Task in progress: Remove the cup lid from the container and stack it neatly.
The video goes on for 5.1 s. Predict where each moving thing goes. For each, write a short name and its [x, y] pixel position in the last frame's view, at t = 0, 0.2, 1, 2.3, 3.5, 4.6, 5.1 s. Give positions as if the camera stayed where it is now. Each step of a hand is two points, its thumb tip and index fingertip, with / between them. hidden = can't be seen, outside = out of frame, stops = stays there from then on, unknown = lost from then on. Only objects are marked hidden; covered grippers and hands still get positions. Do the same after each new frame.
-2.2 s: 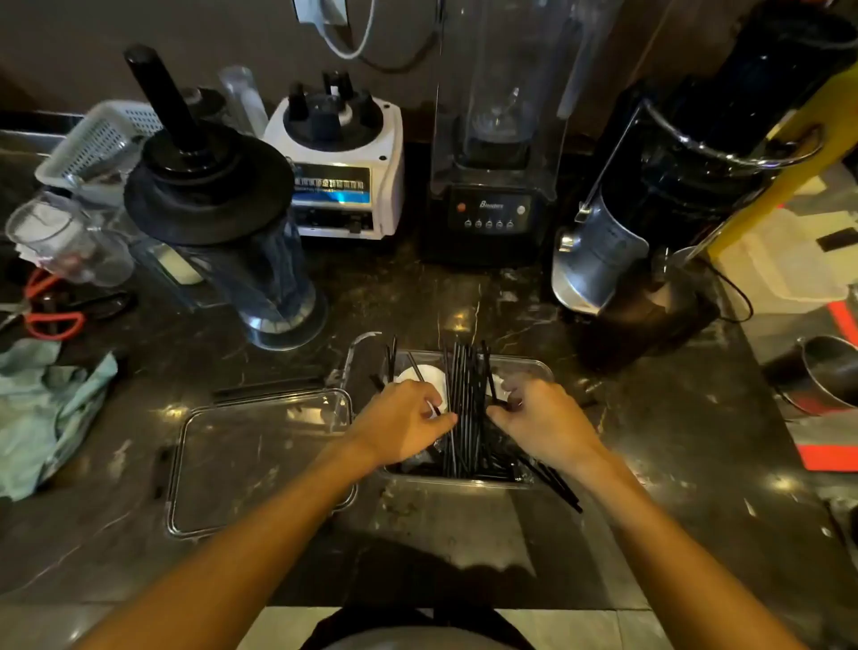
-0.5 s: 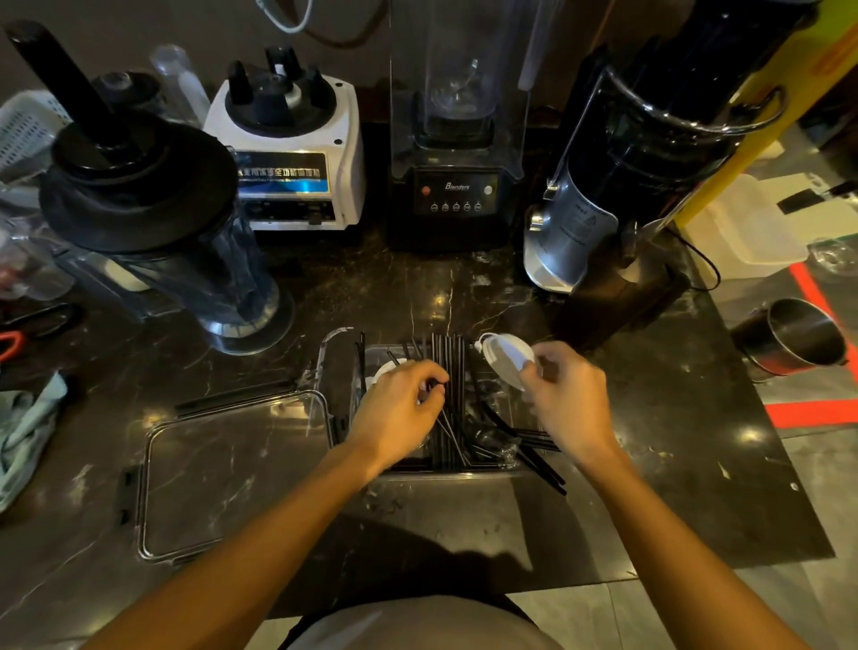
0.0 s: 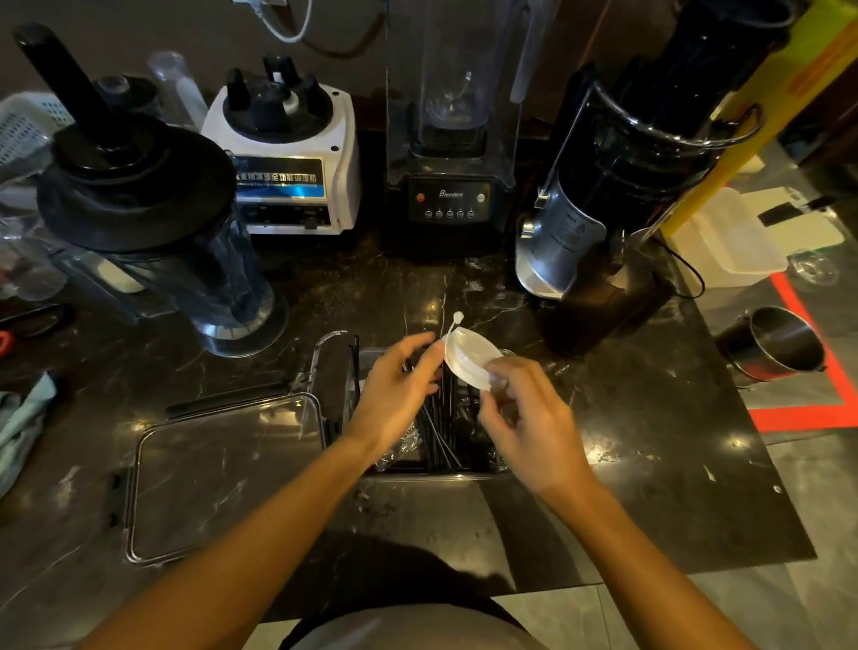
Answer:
white plastic cup lid: [473, 358] [452, 367] [329, 389] [326, 398] [307, 406] [237, 437] [252, 424]
stack of white cup lids: [389, 387] [389, 387] [389, 387] [401, 393] [326, 402] [265, 421] [277, 422]
large bundle of black straws: [445, 413] [445, 413] [441, 388] [476, 397] stops
left hand: [438, 346]/[441, 335] [430, 355]/[436, 350] [308, 396]/[309, 381] [301, 400]/[307, 386] [280, 388]/[309, 377] [218, 409]/[260, 401] [225, 401]/[263, 393]
right hand: [486, 399]/[489, 368] [467, 410]/[467, 383] [412, 417]/[405, 408] [418, 385]/[421, 387] [354, 394]/[348, 382] [254, 455]/[272, 388] [286, 473]/[282, 373]

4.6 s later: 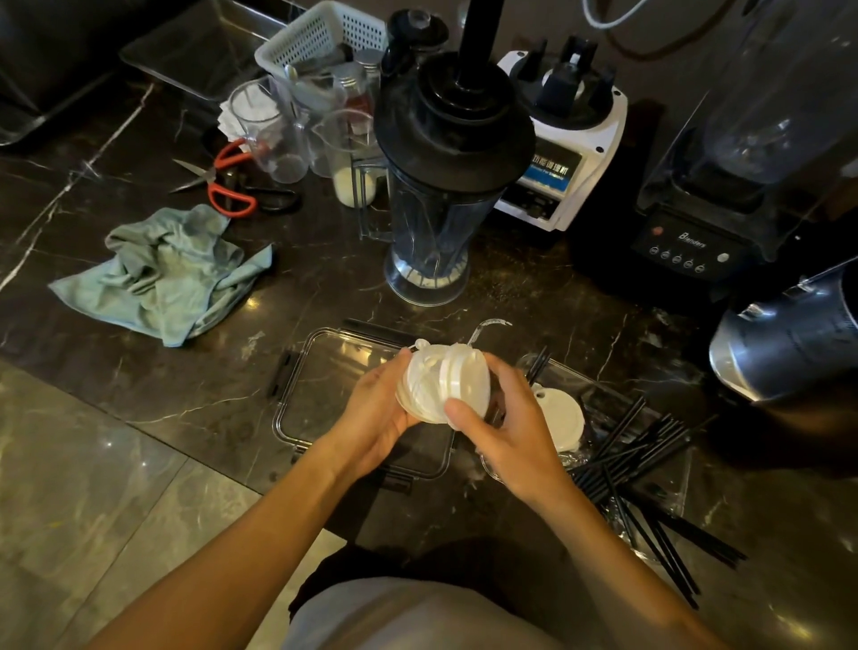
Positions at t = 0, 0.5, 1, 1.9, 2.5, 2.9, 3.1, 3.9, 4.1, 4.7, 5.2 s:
white plastic cup lid: [422, 383] [438, 379] [440, 371] hidden hidden hidden hidden hidden hidden hidden hidden
stack of white cup lids: [456, 383] [464, 390] [469, 393] [456, 397] [457, 393] [443, 386] [417, 383] stops
left hand: [412, 350]/[441, 358] [421, 346]/[450, 354] [442, 352]/[457, 349] [431, 352]/[457, 359] [448, 367]/[463, 362] [432, 384]/[437, 367] [397, 386]/[399, 374] [447, 361]/[435, 346] [543, 399]/[538, 390] [549, 424]/[540, 423] [556, 422]/[545, 414]
right hand: [445, 412]/[470, 356] [449, 438]/[488, 348] [454, 438]/[497, 352] [460, 411]/[475, 353] [480, 396]/[486, 380] [466, 391]/[466, 388] [440, 388]/[447, 383] [504, 366]/[511, 351] [584, 395]/[589, 386] [569, 421]/[575, 413] [579, 421]/[585, 419]

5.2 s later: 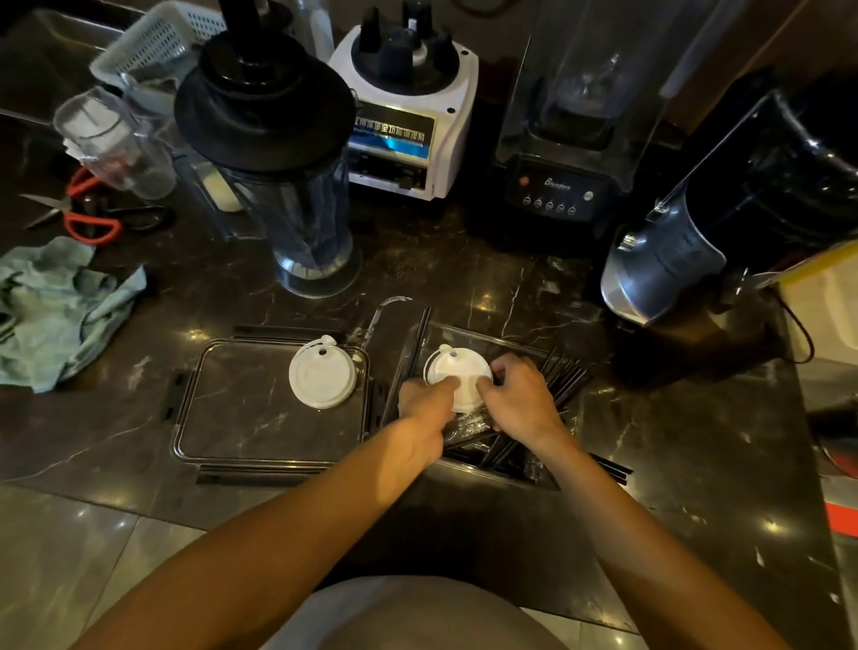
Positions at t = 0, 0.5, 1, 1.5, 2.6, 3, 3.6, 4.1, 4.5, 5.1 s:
stack of white cup lids: [459, 377] [463, 378] [465, 377] [449, 363] [307, 324] [316, 374] [325, 377] stops
left hand: [456, 384]/[448, 379] [464, 381]/[455, 381] [474, 382]/[470, 370] [427, 351]/[442, 346] [282, 318]/[288, 321] [292, 363]/[296, 364] [306, 366]/[302, 363] [311, 346]/[294, 330] [312, 358]/[297, 346] [310, 378]/[301, 364]
right hand: [478, 378]/[483, 375] [489, 375]/[492, 374] [483, 370]/[489, 365] [462, 352]/[465, 346] [333, 315]/[330, 318] [333, 360]/[348, 361] [347, 368]/[355, 369] [359, 339]/[366, 355] [372, 356]/[369, 357] [345, 374]/[357, 370]

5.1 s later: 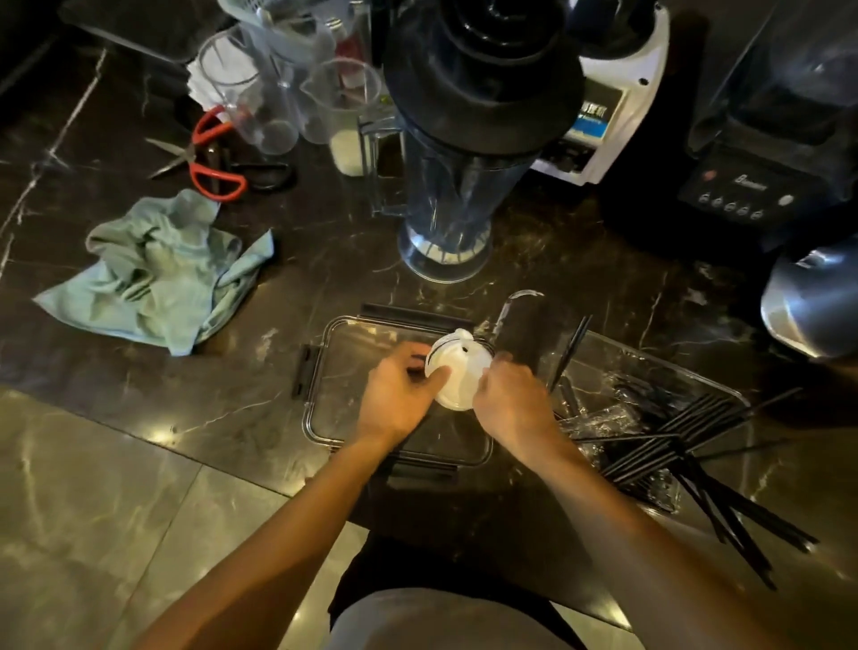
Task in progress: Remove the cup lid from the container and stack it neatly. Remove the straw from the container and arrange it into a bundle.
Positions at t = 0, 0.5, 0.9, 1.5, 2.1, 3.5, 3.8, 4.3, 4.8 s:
large bundle of black straws: [669, 440] [669, 440] [669, 440] [679, 441] [684, 437] [668, 371] [639, 348] [613, 324] [609, 323]
left hand: [448, 375]/[433, 357] [453, 365]/[439, 353] [485, 329]/[469, 317] [660, 470]/[645, 415] [677, 467]/[672, 384] [721, 387]/[715, 378] [699, 352]/[681, 337] [662, 320]/[664, 300] [656, 307]/[658, 291]
right hand: [483, 374]/[491, 369] [478, 356]/[487, 362] [533, 331]/[532, 335] [748, 460]/[762, 449] [737, 512]/[760, 495] [666, 454]/[673, 422] [606, 452]/[619, 424] [638, 409]/[626, 384] [688, 414]/[628, 402]

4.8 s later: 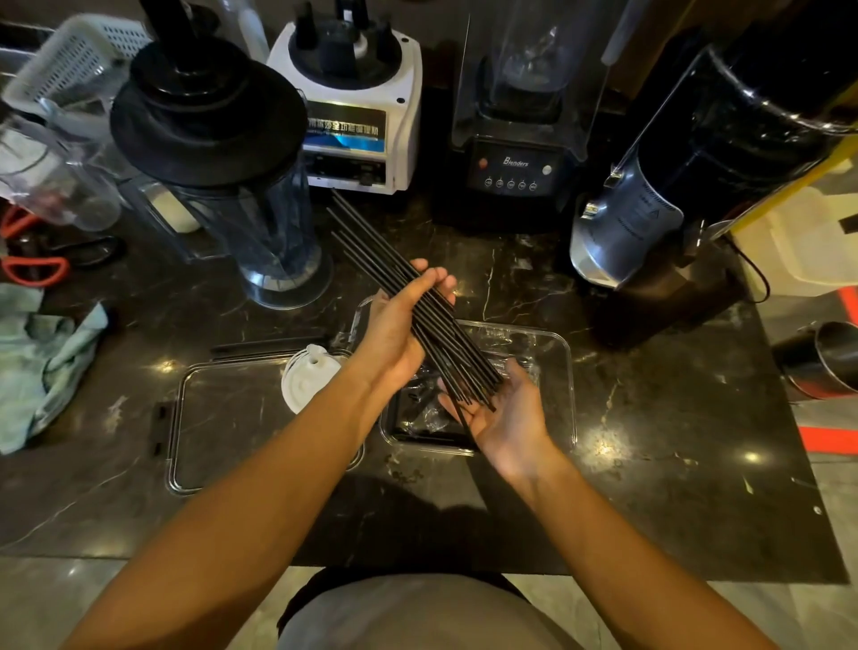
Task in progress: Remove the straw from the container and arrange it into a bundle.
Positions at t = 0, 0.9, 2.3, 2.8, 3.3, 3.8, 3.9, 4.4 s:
large bundle of black straws: [420, 303] [427, 325] [457, 381] [405, 356] [367, 353] [380, 357] [380, 356] [364, 351]
small bundle of black straws: [440, 440] [440, 440] [440, 440] [440, 440] [465, 433] [469, 429] [469, 425] [473, 408]
left hand: [437, 279]/[433, 265] [454, 322]/[456, 313] [483, 373]/[495, 368] [418, 316]/[420, 320] [375, 313]/[376, 310] [386, 315]/[396, 316] [386, 314]/[396, 315] [366, 310]/[377, 308]
right hand: [508, 362]/[465, 368] [520, 333]/[470, 345] [487, 250]/[446, 260] [483, 367]/[482, 373] [483, 436]/[482, 423] [486, 441]/[474, 400] [490, 430]/[471, 399] [487, 416]/[474, 390]

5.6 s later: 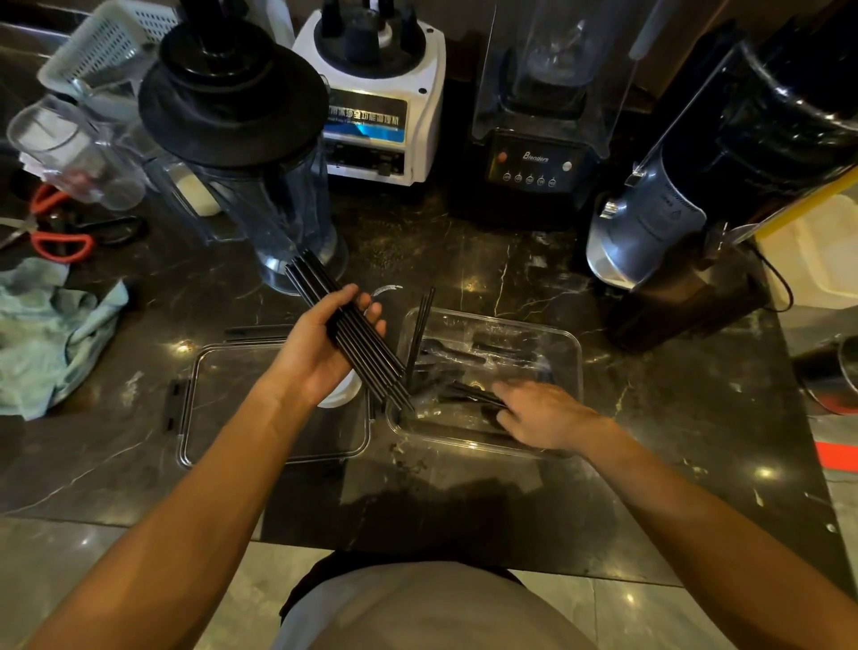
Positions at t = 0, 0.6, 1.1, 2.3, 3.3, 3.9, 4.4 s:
large bundle of black straws: [347, 328] [341, 321] [336, 327] [345, 329] [180, 409] [166, 413] [152, 385]
small bundle of black straws: [484, 398] [477, 370] [483, 325] [553, 308] [169, 418] hidden hidden
left hand: [356, 292]/[364, 292] [344, 285]/[352, 279] [342, 289]/[348, 285] [354, 295]/[360, 291] [188, 373]/[194, 365] [160, 372]/[166, 355] [160, 356]/[157, 337]
right hand: [493, 411]/[494, 410] [480, 394]/[480, 399] [470, 337]/[460, 343] [529, 314]/[519, 327] [187, 427]/[177, 414] [169, 441]/[179, 442] [168, 440]/[172, 429]

